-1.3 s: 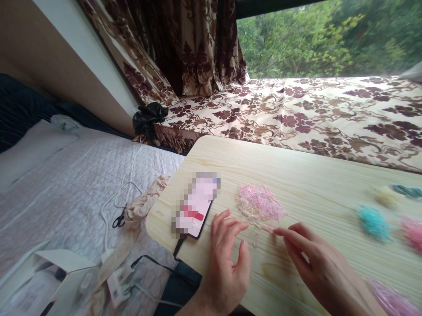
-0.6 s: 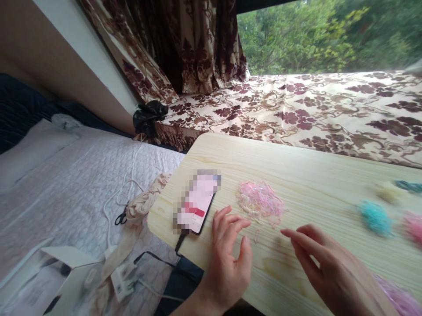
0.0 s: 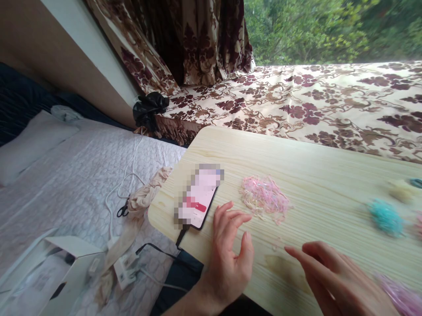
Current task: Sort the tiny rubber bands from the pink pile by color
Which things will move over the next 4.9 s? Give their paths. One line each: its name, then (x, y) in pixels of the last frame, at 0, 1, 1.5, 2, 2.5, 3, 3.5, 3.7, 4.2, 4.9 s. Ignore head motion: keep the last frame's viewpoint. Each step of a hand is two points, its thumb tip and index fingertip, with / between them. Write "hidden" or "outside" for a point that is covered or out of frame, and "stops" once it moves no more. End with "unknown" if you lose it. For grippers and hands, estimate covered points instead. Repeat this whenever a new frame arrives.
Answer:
tiny pale purple rubber band: (277, 243) (333, 277) (401, 307) outside hidden hidden hidden hidden hidden hidden
tiny pale pink rubber band: hidden hidden hidden hidden hidden hidden hidden hidden (252, 210) (297, 245)
left hand: (242, 234)/(252, 218) (245, 233)/(254, 221) (250, 233)/(258, 224) (253, 232)/(258, 223) (252, 232)/(257, 222) (249, 230)/(257, 220) (240, 229)/(245, 208) stops
right hand: (300, 268)/(283, 248) (337, 279)/(329, 281) unknown

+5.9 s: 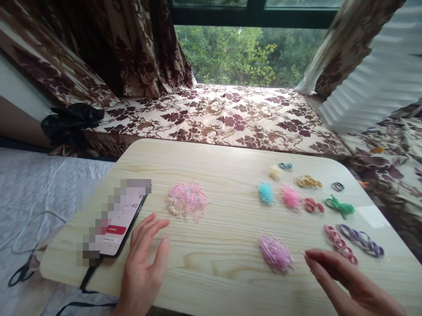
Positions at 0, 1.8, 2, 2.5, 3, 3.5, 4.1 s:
left hand: (164, 237)/(169, 223) (159, 237)/(166, 220) (158, 239)/(164, 221) (153, 240)/(155, 218) stops
right hand: (310, 260)/(307, 257) (211, 232)/(206, 220) (205, 222)/(200, 213) (176, 207)/(176, 210) (180, 200)/(186, 209) (192, 186)/(192, 191) (189, 187)/(191, 195)

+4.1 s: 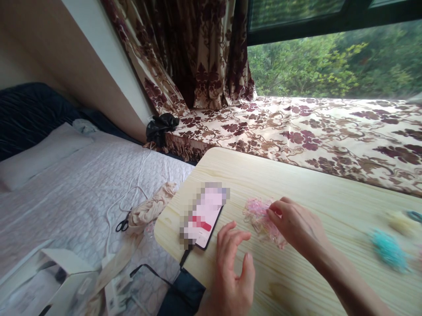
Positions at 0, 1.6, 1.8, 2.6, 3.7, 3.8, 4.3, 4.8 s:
tiny bright pink rubber band: hidden (282, 219) (285, 217) (418, 258) hidden hidden hidden hidden
right hand: (270, 208)/(272, 219) (283, 220)/(280, 221) (287, 218)/(285, 220) (421, 268)/(413, 261) (382, 291)/(360, 271) (353, 286)/(336, 269) (302, 260)/(286, 245) (301, 237)/(287, 223)

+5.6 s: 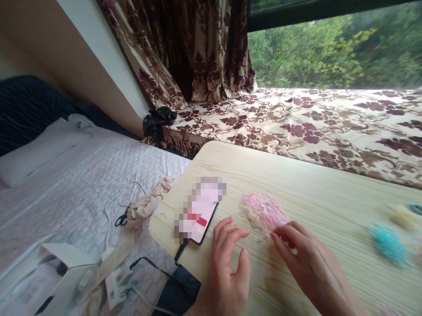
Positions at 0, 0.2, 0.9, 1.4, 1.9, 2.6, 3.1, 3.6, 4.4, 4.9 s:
tiny translucent lilac rubber band: hidden hidden hidden (275, 226) (279, 235) (316, 269) (326, 279) outside hidden hidden
right hand: (273, 230)/(274, 242) (274, 230)/(274, 237) (261, 219)/(261, 228) (276, 224)/(274, 233) (282, 236)/(274, 234) (329, 281)/(326, 281) (333, 279)/(331, 296) outside outside (316, 268)/(282, 241)

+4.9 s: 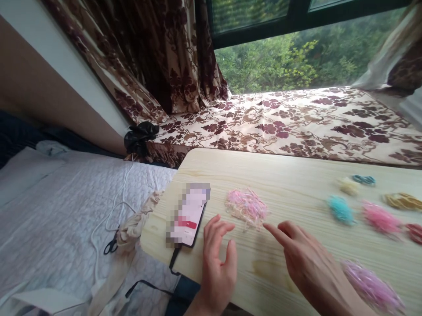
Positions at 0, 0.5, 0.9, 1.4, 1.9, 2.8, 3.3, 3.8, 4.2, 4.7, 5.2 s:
tiny pink rubber band: hidden (259, 225) (267, 232) (267, 232) (266, 233) (306, 249) hidden hidden hidden hidden hidden
right hand: (288, 241)/(261, 226) (283, 236)/(260, 223) (288, 243)/(270, 234) (282, 238)/(275, 235) (272, 230)/(275, 239) (307, 256)/(312, 265) unknown

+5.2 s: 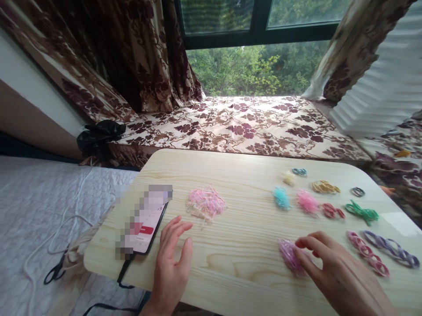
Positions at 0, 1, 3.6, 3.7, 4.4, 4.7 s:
left hand: (187, 237)/(191, 226) (187, 237)/(192, 227) (182, 230)/(188, 214) (186, 230)/(191, 214) (189, 236)/(193, 216) (187, 235)/(191, 215)
right hand: (294, 247)/(297, 251) (315, 248)/(310, 247) unknown

